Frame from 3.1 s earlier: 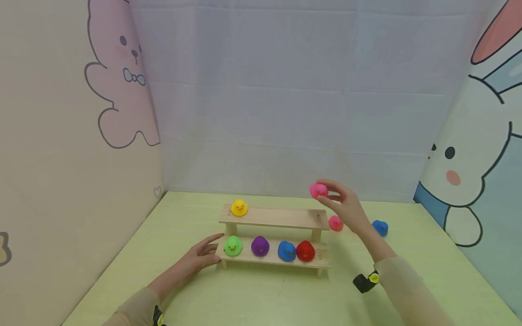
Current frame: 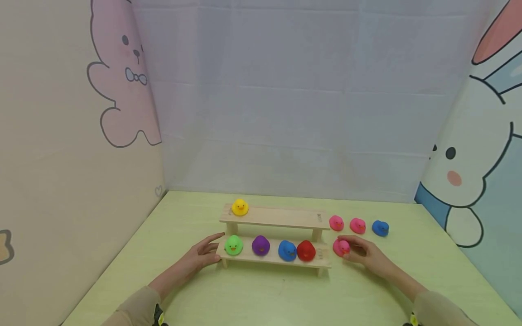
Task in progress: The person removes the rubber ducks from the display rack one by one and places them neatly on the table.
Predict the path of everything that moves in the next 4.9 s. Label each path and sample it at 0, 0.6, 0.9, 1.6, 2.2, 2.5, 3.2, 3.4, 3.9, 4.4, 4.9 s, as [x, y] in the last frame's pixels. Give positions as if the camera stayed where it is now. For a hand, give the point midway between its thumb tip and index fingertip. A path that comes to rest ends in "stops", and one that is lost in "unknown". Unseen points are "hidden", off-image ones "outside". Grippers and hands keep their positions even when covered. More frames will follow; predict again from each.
right hand: [339, 246] [340, 243] [340, 223] [302, 189] [258, 183] [242, 192] [237, 204] [237, 205] [238, 205] [240, 203] [242, 203]

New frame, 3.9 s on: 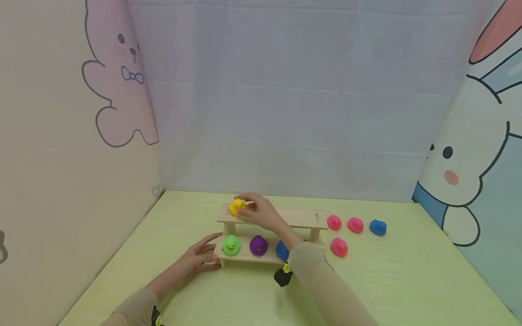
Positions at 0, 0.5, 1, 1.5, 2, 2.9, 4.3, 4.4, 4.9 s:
yellow rubber duck: [237, 207] [239, 206] [242, 205] [260, 209] [286, 207] [336, 218] [360, 248] stops
right hand: [235, 205] [237, 202] [240, 203] [258, 207] [284, 206] [337, 218] [360, 246] stops

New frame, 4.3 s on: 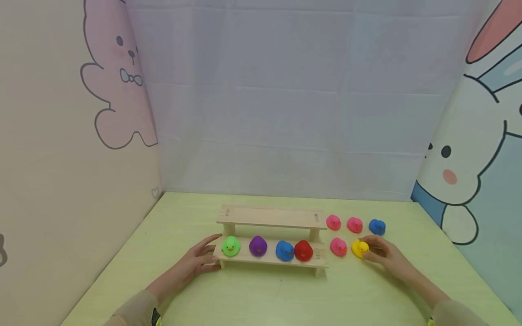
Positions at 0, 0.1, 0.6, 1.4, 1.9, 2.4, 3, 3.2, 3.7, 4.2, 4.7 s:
right hand: [360, 246] [361, 246] [361, 245] [362, 245] [362, 245] [361, 244] [360, 234] [357, 228] [336, 229] [313, 243] [301, 250]

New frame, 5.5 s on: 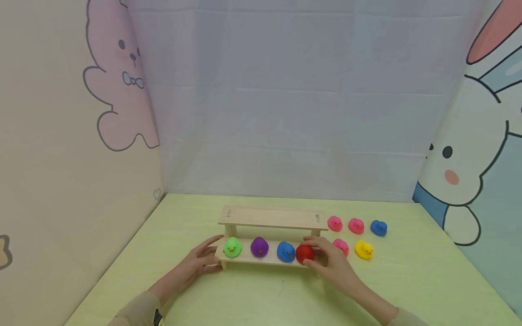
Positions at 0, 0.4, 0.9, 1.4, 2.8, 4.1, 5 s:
red rubber duck: [304, 254] [310, 251] [322, 247] [338, 245] [389, 249] stops
right hand: [302, 253] [307, 252] [319, 248] [336, 246] [385, 247] [386, 248] [385, 232]

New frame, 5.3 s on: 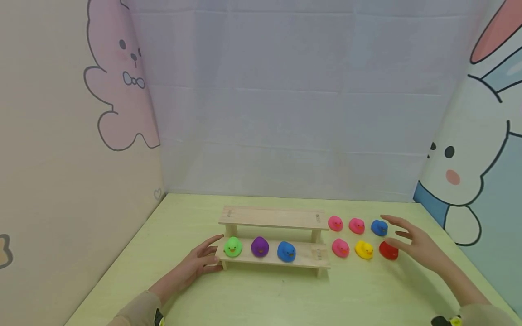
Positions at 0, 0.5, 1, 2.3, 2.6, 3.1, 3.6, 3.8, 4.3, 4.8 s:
blue rubber duck: [286, 252] [286, 252] [286, 252] [286, 251] [287, 251] [286, 252] [290, 251] [291, 251] [299, 252] [316, 257]
right hand: [381, 227] [366, 223] [338, 223] [285, 250] [284, 250] [285, 252] [289, 251] [290, 251] [298, 252] [314, 257]

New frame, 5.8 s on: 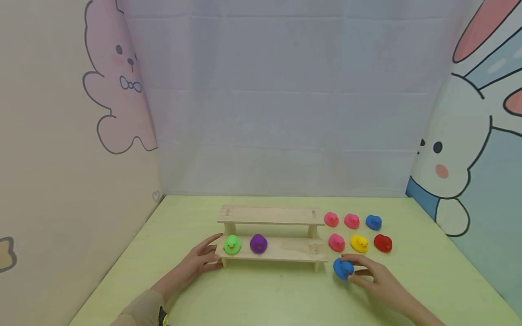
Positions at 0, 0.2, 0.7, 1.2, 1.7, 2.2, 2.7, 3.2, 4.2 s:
right hand: [341, 267] [343, 271] [344, 271] [344, 272] [344, 272] [344, 270] [342, 252] [324, 243] [275, 241]

